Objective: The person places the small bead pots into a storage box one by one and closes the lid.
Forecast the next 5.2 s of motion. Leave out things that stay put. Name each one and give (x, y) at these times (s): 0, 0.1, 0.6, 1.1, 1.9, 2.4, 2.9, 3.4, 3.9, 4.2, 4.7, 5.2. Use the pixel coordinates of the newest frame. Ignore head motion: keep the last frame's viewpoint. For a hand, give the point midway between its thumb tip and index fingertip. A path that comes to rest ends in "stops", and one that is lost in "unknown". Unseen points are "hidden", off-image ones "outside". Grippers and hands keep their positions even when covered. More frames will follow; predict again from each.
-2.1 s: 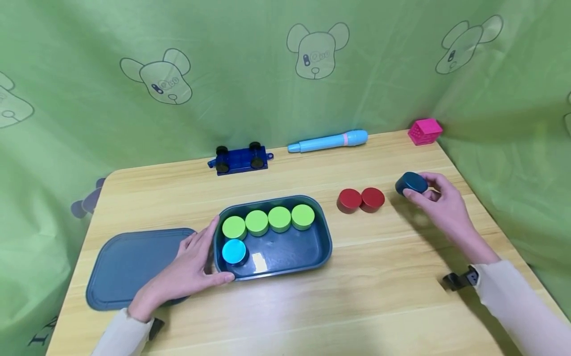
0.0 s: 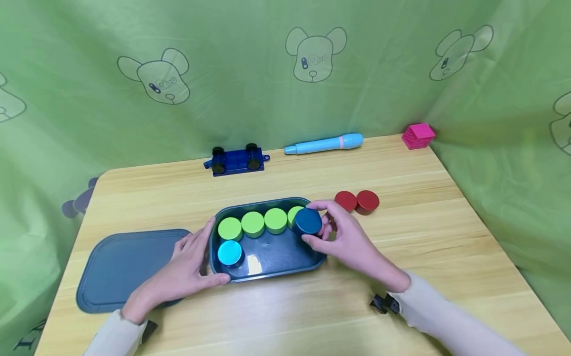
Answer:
blue bead pot: (307, 222) (302, 225) (283, 237) (272, 245) (260, 250) (253, 247) stops
right hand: (320, 222) (315, 225) (295, 235) (283, 244) (272, 248) (272, 246) (276, 242) (289, 238) (317, 227) (335, 216) (367, 202) (377, 198)

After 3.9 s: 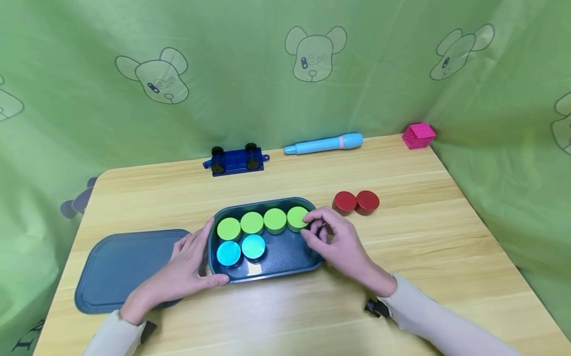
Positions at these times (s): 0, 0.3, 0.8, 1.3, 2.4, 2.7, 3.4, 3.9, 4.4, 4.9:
red bead pot: (367, 203) (367, 203) (367, 203) (369, 201) (371, 202) (372, 197) (367, 198) (350, 205) (323, 217) (299, 232)
right hand: (317, 227) (335, 217) (367, 202) (377, 199) (382, 201) (385, 197) (377, 200) (360, 205) (334, 219) (310, 232)

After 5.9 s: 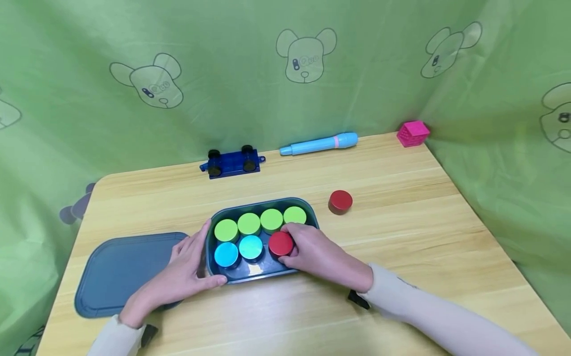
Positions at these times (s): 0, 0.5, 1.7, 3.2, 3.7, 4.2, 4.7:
right hand: (294, 246) (294, 247) (310, 227) (353, 197) stops

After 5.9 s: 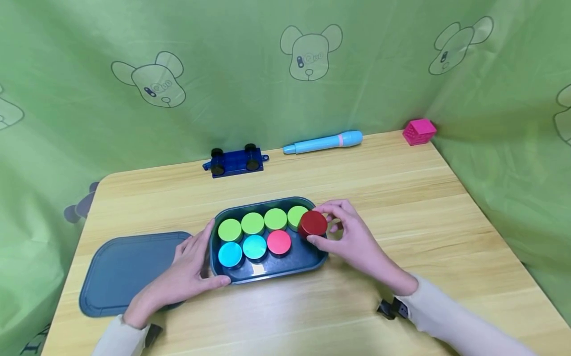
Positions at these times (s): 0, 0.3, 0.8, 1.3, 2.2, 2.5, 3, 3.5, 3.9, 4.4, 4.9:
red bead pot: (312, 225) (308, 233) (306, 240) stops
left hand: (237, 247) (237, 246) (237, 246) (237, 247) (237, 247) (237, 247) (232, 249) (194, 247) (159, 250) (115, 256) (113, 263)
right hand: (324, 224) (320, 232) (318, 239) (320, 241) (318, 244) (317, 240) (320, 226) (326, 230) unknown

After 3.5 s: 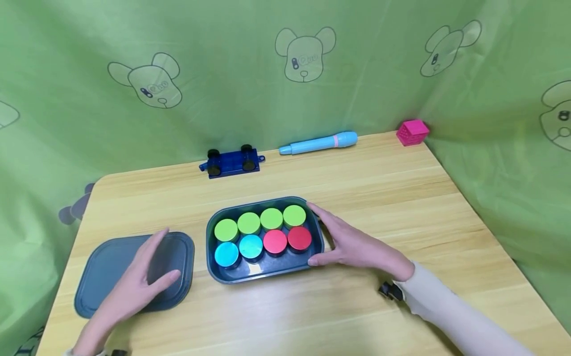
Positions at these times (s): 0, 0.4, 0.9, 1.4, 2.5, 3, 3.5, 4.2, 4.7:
dark blue box lid: (135, 274) (135, 274) (135, 274) (138, 275) (139, 268) (133, 263) (136, 253) (180, 236) (207, 230)
left hand: (190, 247) (155, 249) (111, 257) (109, 264) (105, 262) (92, 261) (95, 251) (138, 231) (166, 225)

